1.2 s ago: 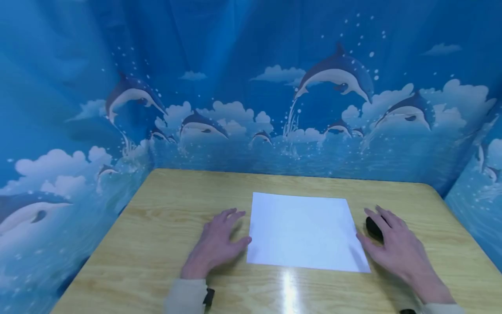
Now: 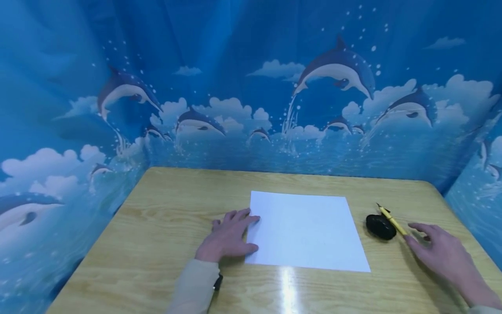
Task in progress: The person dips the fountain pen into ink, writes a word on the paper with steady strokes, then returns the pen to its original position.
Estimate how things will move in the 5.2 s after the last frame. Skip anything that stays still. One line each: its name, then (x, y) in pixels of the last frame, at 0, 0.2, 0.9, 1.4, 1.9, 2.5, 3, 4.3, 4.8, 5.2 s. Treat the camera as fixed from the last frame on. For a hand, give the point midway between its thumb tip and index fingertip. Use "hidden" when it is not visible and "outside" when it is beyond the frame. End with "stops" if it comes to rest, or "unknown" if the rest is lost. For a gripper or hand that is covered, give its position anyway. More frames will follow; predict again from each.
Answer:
yellow fountain pen: (395, 223) (395, 223) (397, 225) (404, 221) (411, 228) (410, 234) (409, 229) (397, 220) stops
right hand: (406, 230) (406, 234) (411, 239) (421, 236) (431, 240) (428, 241) (424, 230) (387, 216) (384, 220) (381, 220)

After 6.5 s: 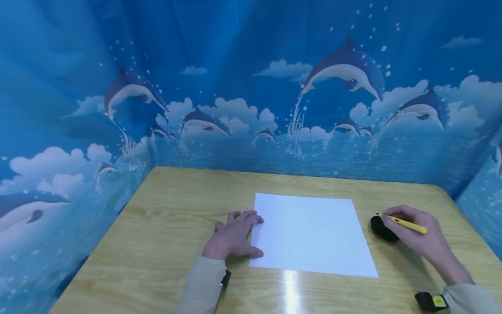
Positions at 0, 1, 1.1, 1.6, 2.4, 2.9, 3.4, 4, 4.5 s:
yellow fountain pen: (402, 222) (360, 221) (356, 221) (338, 219) (315, 214) (299, 212) (289, 213) (286, 214) (285, 215)
right hand: (382, 216) (342, 216) (339, 216) (323, 216) (301, 216) (286, 214) (276, 215) (273, 216) (272, 217)

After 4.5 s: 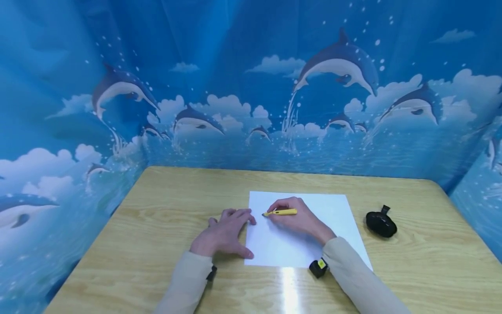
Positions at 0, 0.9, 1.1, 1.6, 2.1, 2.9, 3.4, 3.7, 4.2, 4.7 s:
yellow fountain pen: (280, 213) (281, 213) (283, 213) (286, 214) (288, 214) (294, 214) (298, 214) (302, 214) (308, 214) (311, 214)
right hand: (267, 216) (269, 216) (271, 216) (274, 217) (276, 217) (282, 217) (286, 217) (289, 217) (295, 216) (298, 217)

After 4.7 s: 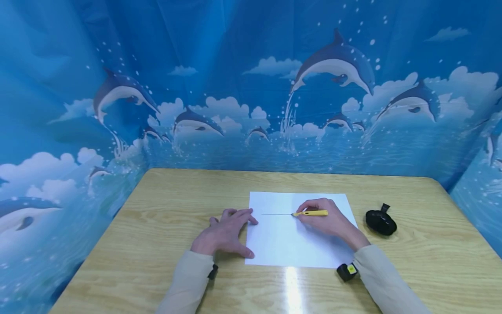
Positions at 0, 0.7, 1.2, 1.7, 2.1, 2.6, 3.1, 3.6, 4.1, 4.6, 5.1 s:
yellow fountain pen: (310, 213) (315, 214) (318, 215) (322, 215) (324, 215) (327, 216) (332, 216) (334, 217) (339, 218) (341, 218) (346, 219)
right hand: (297, 216) (301, 216) (305, 217) (309, 217) (312, 217) (314, 217) (318, 217) (321, 217) (325, 218) (328, 218) (332, 219)

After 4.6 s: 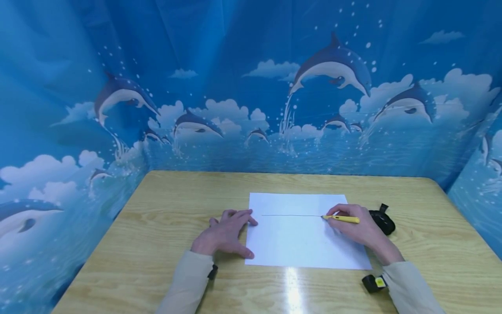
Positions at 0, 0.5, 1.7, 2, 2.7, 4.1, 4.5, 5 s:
yellow fountain pen: (340, 218) (345, 219) (352, 220) (355, 222) (358, 220) (333, 206) (319, 199) (317, 196)
right hand: (327, 218) (331, 220) (339, 221) (342, 221) (345, 221) (319, 206) (306, 199) (305, 196)

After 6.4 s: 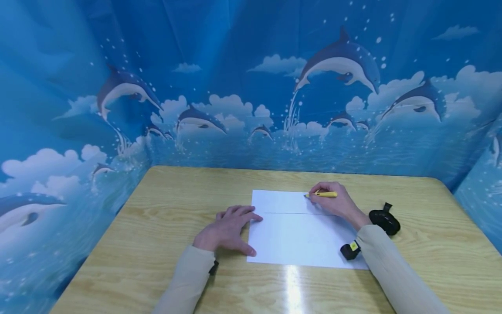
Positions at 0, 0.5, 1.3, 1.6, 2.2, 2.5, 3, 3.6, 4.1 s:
yellow fountain pen: (322, 194) (322, 196) (322, 197) (321, 198) (322, 199) (323, 201) (324, 202) (324, 204) (323, 206)
right hand: (309, 195) (310, 197) (309, 198) (309, 199) (309, 201) (310, 202) (311, 204) (310, 207) (309, 211)

